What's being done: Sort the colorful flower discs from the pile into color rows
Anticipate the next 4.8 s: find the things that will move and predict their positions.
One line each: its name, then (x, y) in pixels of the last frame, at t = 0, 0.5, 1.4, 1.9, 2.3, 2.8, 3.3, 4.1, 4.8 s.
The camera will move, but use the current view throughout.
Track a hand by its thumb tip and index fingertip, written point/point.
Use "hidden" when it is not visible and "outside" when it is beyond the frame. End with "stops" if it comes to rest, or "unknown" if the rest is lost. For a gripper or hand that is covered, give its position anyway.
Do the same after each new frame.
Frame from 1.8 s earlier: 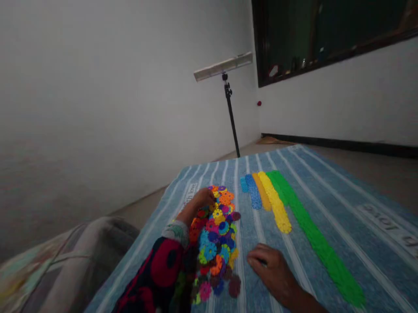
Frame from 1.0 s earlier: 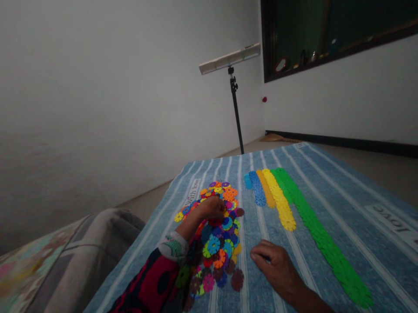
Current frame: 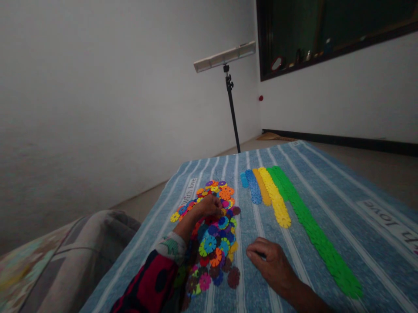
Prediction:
golden-yellow flower disc: (223, 211) (254, 200) (264, 201) (267, 203) stops
yellow flower disc: hidden hidden hidden hidden hidden hidden hidden (217, 214) (275, 217)
left hand: (220, 215)/(219, 213) (251, 202)/(251, 202) (258, 202)/(261, 200) (263, 206)/(263, 203) (253, 203)/(255, 202) (214, 217)/(216, 218) (212, 214)/(214, 215) (216, 212)/(215, 211) (271, 213)/(268, 213)

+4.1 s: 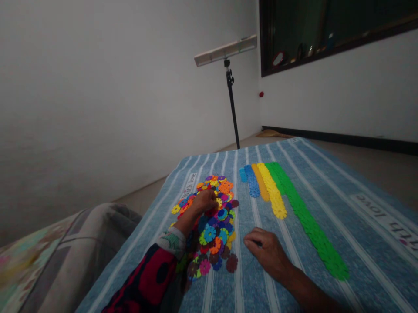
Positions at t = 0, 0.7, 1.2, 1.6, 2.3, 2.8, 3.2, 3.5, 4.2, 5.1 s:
yellow flower disc: (216, 206) (271, 209) (280, 212) (281, 213) (285, 216) (285, 216) (285, 216) (285, 216) hidden hidden
yellow flower disc: hidden hidden hidden hidden hidden (215, 193) (228, 193) (276, 213) (282, 216) (286, 221)
left hand: (215, 205)/(214, 204) (268, 206)/(265, 206) (275, 207)/(275, 207) (274, 214)/(273, 211) (218, 193)/(219, 194) (212, 197)/(212, 197) (226, 192)/(228, 192) (271, 210)/(273, 209) (277, 207)/(278, 206) (217, 189)/(219, 189)

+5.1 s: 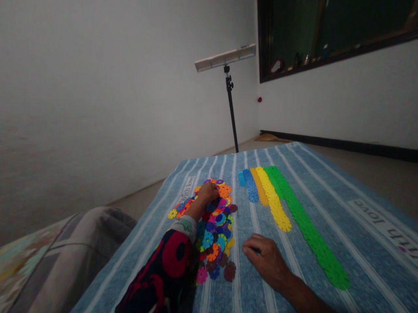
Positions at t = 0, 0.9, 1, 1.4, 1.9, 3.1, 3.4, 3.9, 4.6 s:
golden-yellow flower disc: hidden hidden hidden hidden (214, 204) (260, 204) (263, 204) stops
left hand: (216, 193)/(218, 194) (216, 201)/(218, 200) (216, 201)/(218, 201) (215, 202)/(218, 201) (213, 208)/(215, 207) (259, 204)/(259, 204) (261, 204)/(261, 205) (229, 197)/(230, 197) (225, 207)/(224, 204)

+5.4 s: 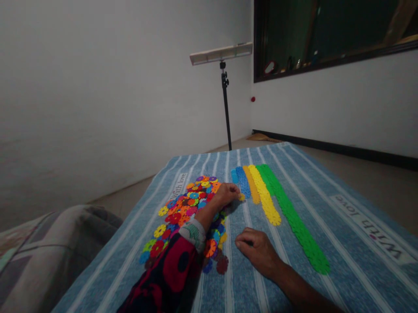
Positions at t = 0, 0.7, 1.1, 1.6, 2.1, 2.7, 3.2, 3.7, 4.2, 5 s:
golden-yellow flower disc: (241, 197) (253, 201) (257, 202) stops
left hand: (239, 197)/(239, 196) (249, 202)/(251, 201) (249, 203)/(251, 202) (208, 195)/(210, 195) (218, 203)/(216, 202) stops
right hand: (238, 243)/(236, 251) (239, 244)/(236, 251) (239, 244)/(237, 253) (238, 245)/(236, 253) (238, 245)/(237, 254) (238, 244)/(237, 254) (238, 244)/(236, 252) (239, 242)/(236, 250) (299, 202)/(296, 203) (308, 204)/(305, 200)

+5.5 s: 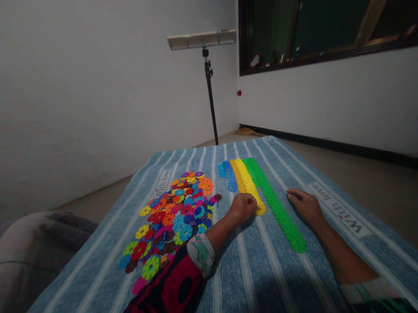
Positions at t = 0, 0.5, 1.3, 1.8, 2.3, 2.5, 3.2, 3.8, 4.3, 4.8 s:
yellow flower disc: (259, 210) (260, 214) (261, 214) (262, 215) (265, 218) stops
left hand: (256, 208)/(257, 209) (254, 209)/(256, 206) (266, 218)/(266, 214) (254, 219)/(252, 213) (255, 216)/(254, 212) (255, 217)/(255, 213) (226, 232)/(226, 230) (139, 233)/(142, 228) (150, 236)/(148, 241) (142, 240)/(148, 235)
right hand: (289, 195)/(285, 194) (289, 196)/(285, 195) (290, 192)/(287, 192) (260, 202)/(261, 188) (261, 198)/(262, 188) (261, 199)/(261, 189) (246, 235)/(240, 222) (241, 248)/(235, 239) (241, 245)/(238, 237) (175, 247)/(176, 249)

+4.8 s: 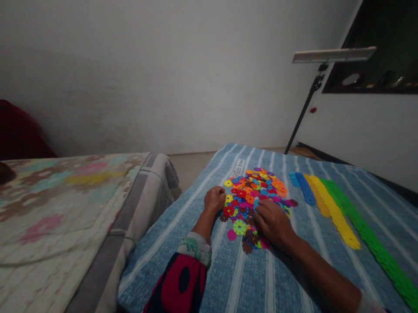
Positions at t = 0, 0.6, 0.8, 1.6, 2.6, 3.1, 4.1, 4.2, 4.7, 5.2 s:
yellow flower disc: (229, 198) (225, 196) (231, 195) (353, 232) (352, 242) (352, 242) hidden hidden hidden hidden
yellow flower disc: (228, 183) (228, 183) (228, 183) (228, 183) (228, 183) (224, 182) (288, 197) (326, 212) (352, 236) hidden
left hand: (223, 195)/(225, 194) (219, 189)/(222, 190) (221, 187)/(222, 188) (223, 186)/(222, 187) (221, 190)/(223, 191) (220, 190)/(222, 193) (222, 186)/(222, 188) (222, 185)/(221, 187) (223, 186)/(221, 187) (227, 187)/(227, 188)
right hand: (258, 213)/(254, 215) (227, 197)/(228, 196) (233, 193)/(232, 196) (351, 224)/(347, 229) (281, 202)/(280, 206) (224, 183)/(225, 181) (291, 196)/(288, 197) (327, 211)/(323, 213) (355, 234)/(351, 237) (310, 211)/(307, 214)

